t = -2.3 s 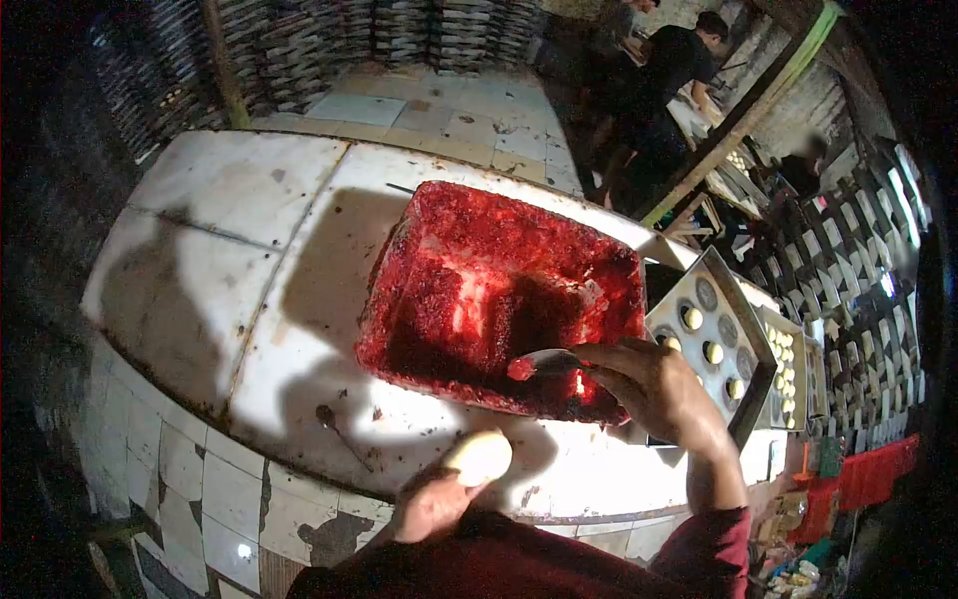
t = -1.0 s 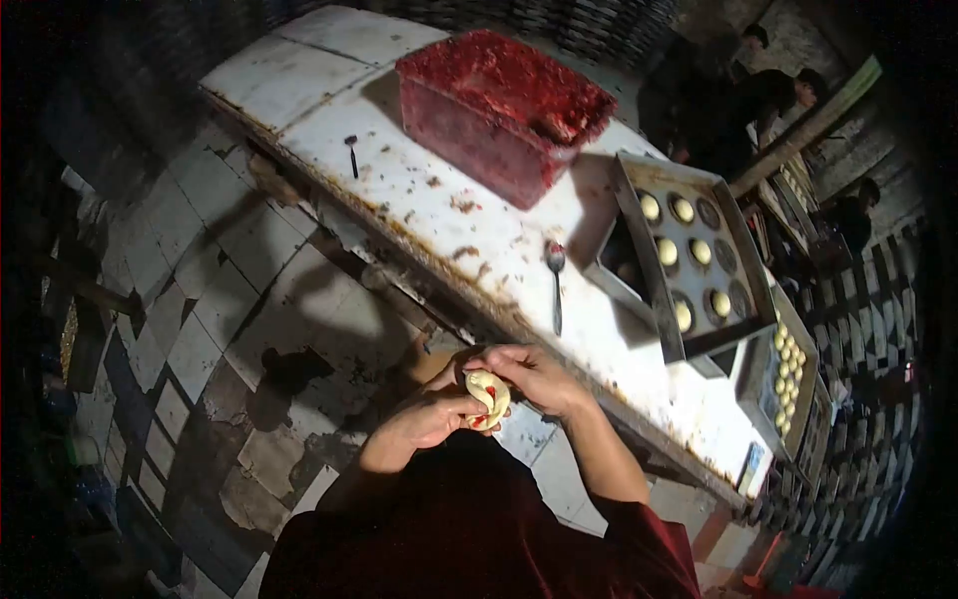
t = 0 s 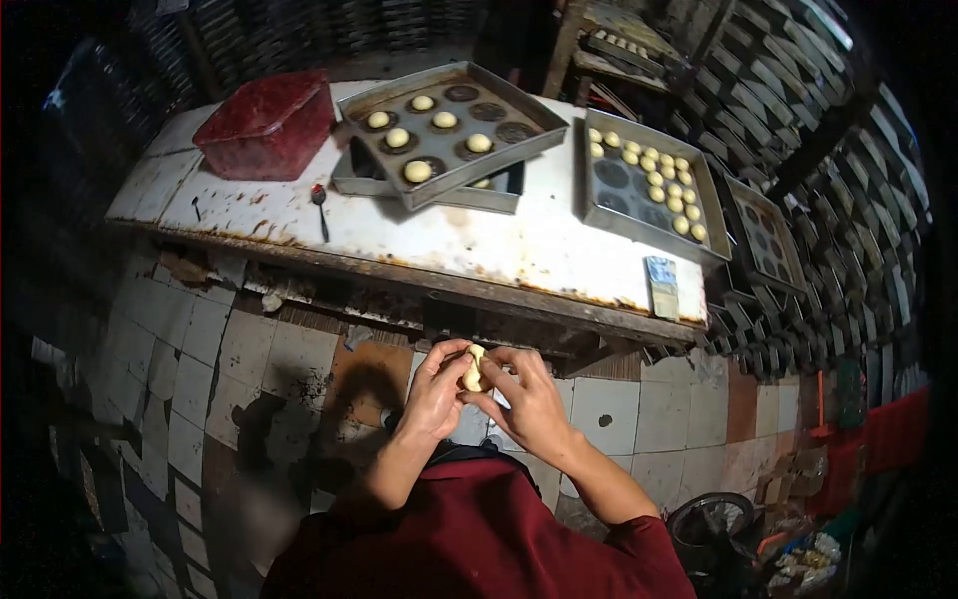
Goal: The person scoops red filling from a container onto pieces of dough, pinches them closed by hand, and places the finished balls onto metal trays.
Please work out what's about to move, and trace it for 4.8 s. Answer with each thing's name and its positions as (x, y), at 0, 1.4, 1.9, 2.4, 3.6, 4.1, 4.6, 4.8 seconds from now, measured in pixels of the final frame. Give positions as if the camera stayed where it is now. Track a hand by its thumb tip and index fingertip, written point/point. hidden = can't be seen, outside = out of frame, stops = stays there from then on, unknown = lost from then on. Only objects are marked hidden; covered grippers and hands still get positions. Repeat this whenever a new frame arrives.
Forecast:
dough ball: (474, 368) (485, 278) (532, 278) (441, 307) (509, 208) (516, 130) stops
dough ball: (596, 150) (596, 150) (596, 150) (596, 150) (596, 150) (596, 150) (600, 141) (577, 133)
left hand: (466, 355)/(467, 342) (473, 246)/(477, 235) (554, 251)/(556, 238) (451, 293)/(449, 272) (494, 150)/(524, 164) (438, 140)/(472, 154) (452, 205)/(475, 217) (459, 189)/(492, 199)
right hand: (481, 393)/(489, 362) (484, 269)/(488, 250) (567, 254)/(569, 242) (455, 286)/(458, 275) (506, 180)/(511, 152) (529, 80)/(536, 80) (597, 136)/(600, 138) (573, 140)/(588, 139)

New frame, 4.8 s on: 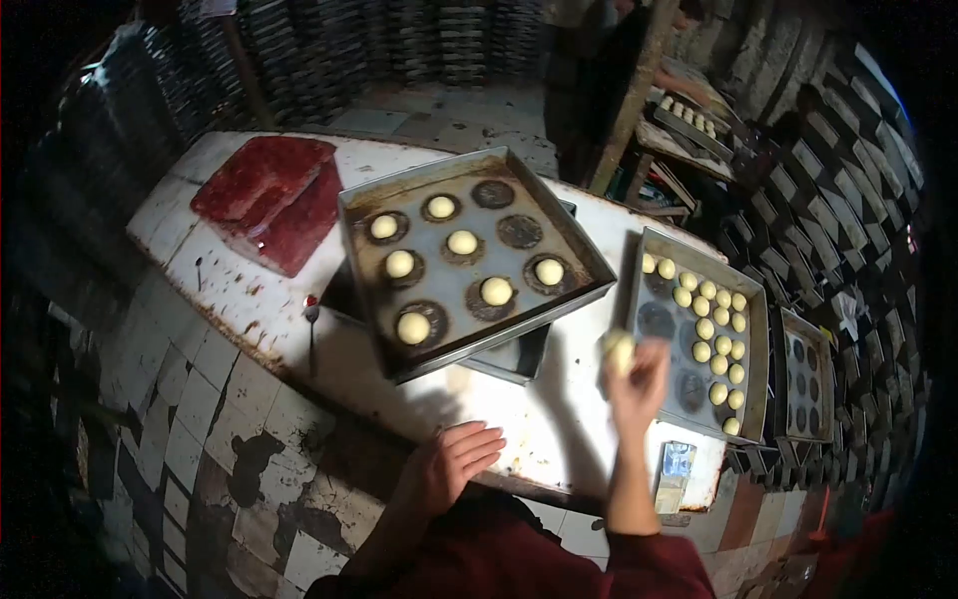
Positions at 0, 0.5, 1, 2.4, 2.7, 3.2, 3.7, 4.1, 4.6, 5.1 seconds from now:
dough ball: (617, 352) (272, 495) (233, 406) (257, 358) (230, 383) (253, 479) (371, 554) (481, 589) (384, 587) (318, 553)
left hand: (437, 427)/(482, 426) (262, 499)/(263, 479) (230, 409)/(229, 386) (253, 365)/(262, 334) (232, 387)/(239, 378) (253, 470)/(257, 456) (370, 543)/(374, 528) (484, 592)/(494, 575) (392, 597)/(398, 589) (322, 558)/(320, 547)
right hand: (609, 359)/(630, 357) (253, 450)/(259, 451) (317, 334)/(323, 327) (247, 335)/(250, 336) (229, 394)/(228, 382) (241, 496)/(239, 479) (381, 575)/(380, 562) (497, 593)/(504, 587) (399, 592)/(400, 587) (330, 563)/(332, 560)

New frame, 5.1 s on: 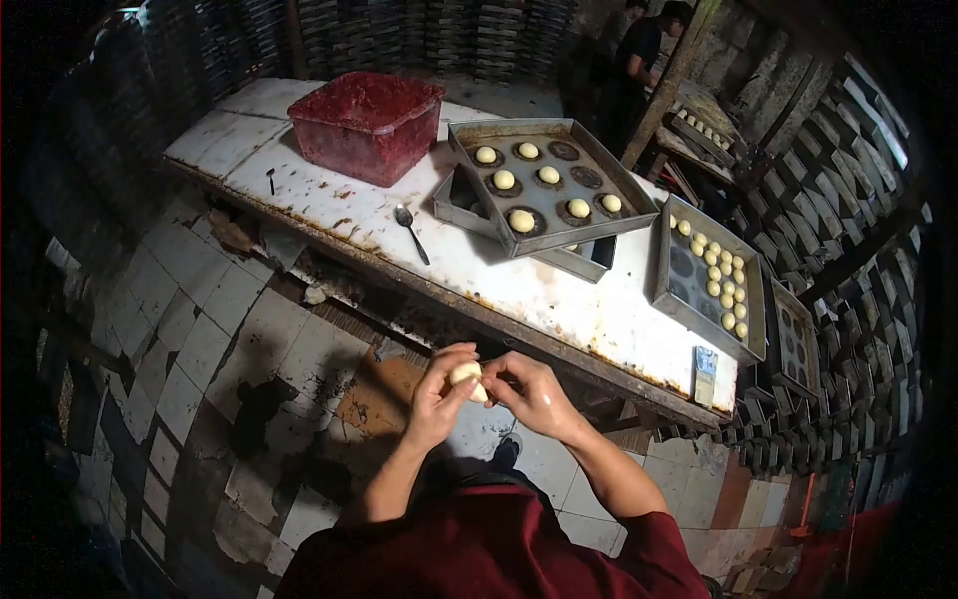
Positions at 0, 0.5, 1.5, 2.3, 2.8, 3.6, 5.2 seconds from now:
large metal spoon: (412, 232) (412, 232) (412, 232) (412, 232) (412, 232) (407, 225) (384, 134)
dough ball: (469, 380) (559, 293) (564, 164) (586, 171) stops
dough ball: (714, 273) (714, 273) (714, 273) (717, 272) (716, 275) (359, 317) (329, 195)
left hand: (477, 381)/(479, 365) (562, 290)/(560, 275) (530, 153)/(567, 175) (594, 141)/(651, 128) (690, 202)/(714, 231) (330, 303)/(352, 284) (307, 154)/(325, 164)
right hand: (489, 382)/(491, 379) (584, 306)/(584, 299) (549, 162)/(565, 146) (713, 243)/(715, 250) (710, 258)/(716, 260) (395, 234)/(400, 234) (383, 118)/(384, 116)

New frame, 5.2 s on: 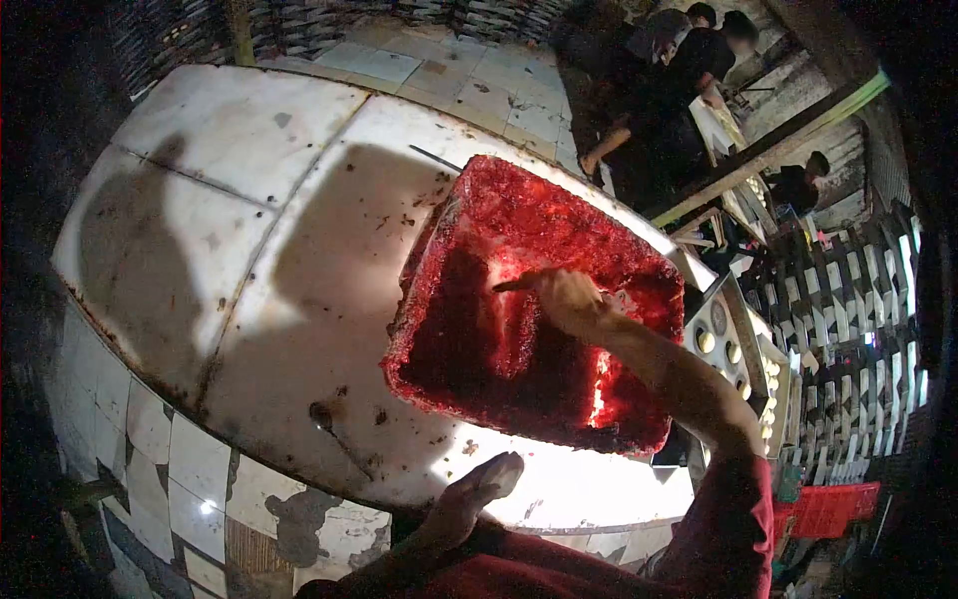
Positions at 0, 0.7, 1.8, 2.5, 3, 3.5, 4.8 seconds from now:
large metal spoon: (519, 283) (556, 348) (590, 471) (605, 483) stops
dough ball: (501, 476) (512, 513) (625, 596) outside outside (727, 578) (758, 518)
left hand: (499, 484)/(507, 458) (501, 522)/(520, 484) (602, 597)/(584, 565) outside (679, 595)/(680, 584) (718, 577)/(726, 568) (750, 518)/(753, 511)
right hand: (550, 288)/(546, 276) (583, 352)/(571, 344) (623, 490)/(620, 482) outside outside/(694, 596) (721, 575)/(727, 567) (750, 522)/(756, 516)

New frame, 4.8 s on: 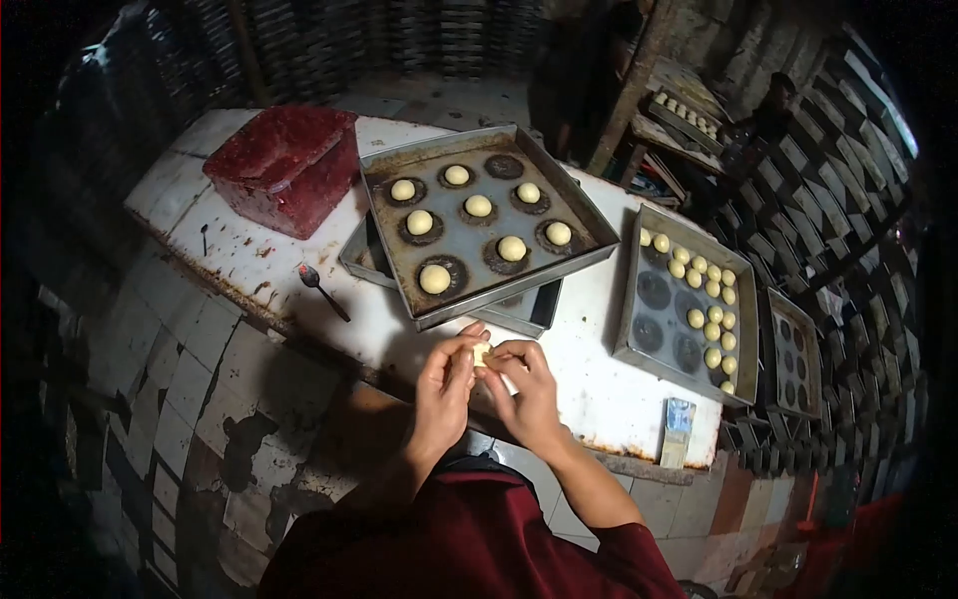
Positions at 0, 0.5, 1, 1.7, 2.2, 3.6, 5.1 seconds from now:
large metal spoon: (322, 291) (322, 291) (322, 291) (322, 291) (322, 291) (235, 156) hidden
dough ball: (481, 353) (442, 323) (414, 222) (503, 162) stops
left hand: (465, 354)/(470, 337) (439, 322)/(443, 303) (392, 211)/(403, 202) (308, 218)/(346, 213) (432, 301)/(456, 292) (163, 363)/(172, 358) (229, 359)/(245, 360)
right hand: (482, 376)/(489, 357) (454, 326)/(462, 313) (401, 217)/(409, 204) (496, 158)/(514, 143) (666, 178)/(675, 177) (245, 151)/(250, 151) (485, 248)/(485, 238)

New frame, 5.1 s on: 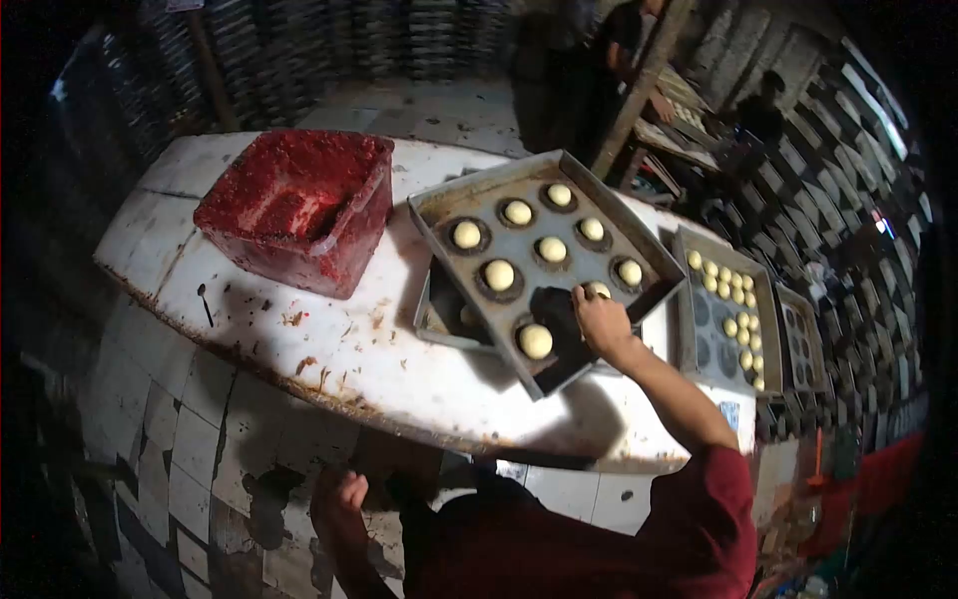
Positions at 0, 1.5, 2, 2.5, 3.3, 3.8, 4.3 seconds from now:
large metal spoon: hidden hidden hidden (727, 499) (774, 451) (756, 453) (735, 503)
empty metal baking tray: (798, 341) (812, 354) (775, 328) (636, 251) (681, 254) (681, 266) (649, 265)
left hand: (322, 484)/(338, 477) (795, 365)/(787, 370) unknown
right hand: (588, 305)/(586, 294) (711, 587)/(709, 593) unknown

